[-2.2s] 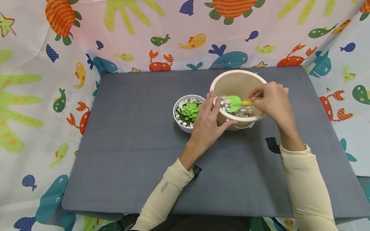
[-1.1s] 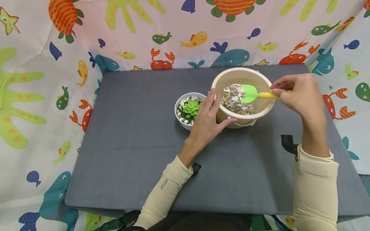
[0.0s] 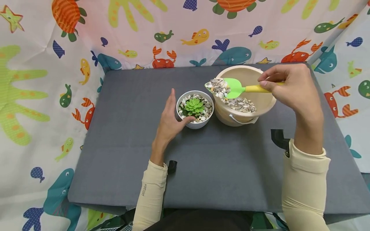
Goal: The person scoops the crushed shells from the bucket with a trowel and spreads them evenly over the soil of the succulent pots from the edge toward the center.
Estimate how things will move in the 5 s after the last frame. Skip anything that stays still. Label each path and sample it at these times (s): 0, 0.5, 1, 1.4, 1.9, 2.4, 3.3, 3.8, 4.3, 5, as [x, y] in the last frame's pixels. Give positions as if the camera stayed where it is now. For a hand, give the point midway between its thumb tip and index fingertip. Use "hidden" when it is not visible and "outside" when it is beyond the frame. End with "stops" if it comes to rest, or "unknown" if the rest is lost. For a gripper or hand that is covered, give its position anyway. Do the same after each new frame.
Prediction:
green trowel with yellow handle: [243, 89] [222, 94] [212, 98] [208, 100] [203, 100] [199, 99] [200, 99] [201, 99] [202, 95] [203, 98]
left hand: [187, 103] [188, 108] [188, 110] [188, 110] [188, 111] [188, 112] [185, 114] [188, 112] stops
right hand: [260, 82] [237, 86] [225, 91] [218, 93] [210, 96] [207, 96] [209, 97] [209, 98] [211, 94] [213, 97]

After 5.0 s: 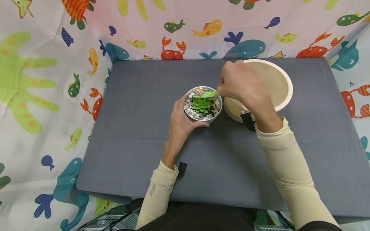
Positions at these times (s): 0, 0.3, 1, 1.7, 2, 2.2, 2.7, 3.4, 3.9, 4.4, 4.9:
green trowel with yellow handle: [216, 93] [217, 94] [218, 95] [221, 96] [223, 95] [224, 96] [232, 90] [282, 83] [279, 85] [268, 89] [267, 94]
left hand: [200, 109] [198, 108] [200, 107] [197, 111] [198, 107] [199, 107] [195, 109] [198, 107] [198, 108] [222, 100] [242, 102]
right hand: [227, 92] [229, 93] [233, 94] [237, 94] [238, 94] [237, 93] [245, 86] [295, 82] [286, 83] [278, 86] [275, 90]

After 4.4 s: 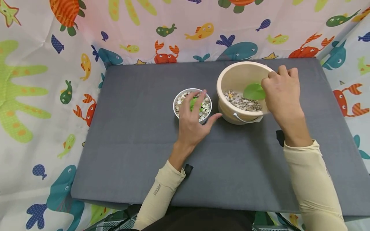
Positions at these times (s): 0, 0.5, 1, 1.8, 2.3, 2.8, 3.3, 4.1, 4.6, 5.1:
green trowel with yellow handle: [260, 91] [259, 96] [257, 100] [252, 96] [260, 91] [263, 90] [249, 90] [214, 95] [205, 96] [202, 95]
left hand: [214, 103] [234, 105] [234, 106] [234, 105] [231, 104] [205, 97] [191, 100] [186, 108] stops
right hand: [269, 87] [267, 92] [261, 97] [263, 91] [277, 86] [282, 82] [268, 82] [228, 87] [214, 90] [214, 90]

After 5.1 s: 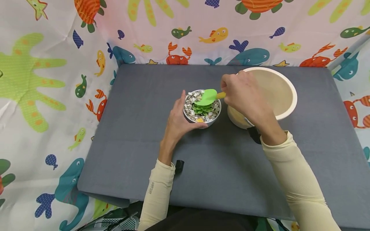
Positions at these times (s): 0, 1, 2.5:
green trowel with yellow handle: [216, 96] [217, 98] [230, 103]
left hand: [196, 108] [199, 107] [205, 109]
right hand: [229, 92] [227, 95] [242, 94]

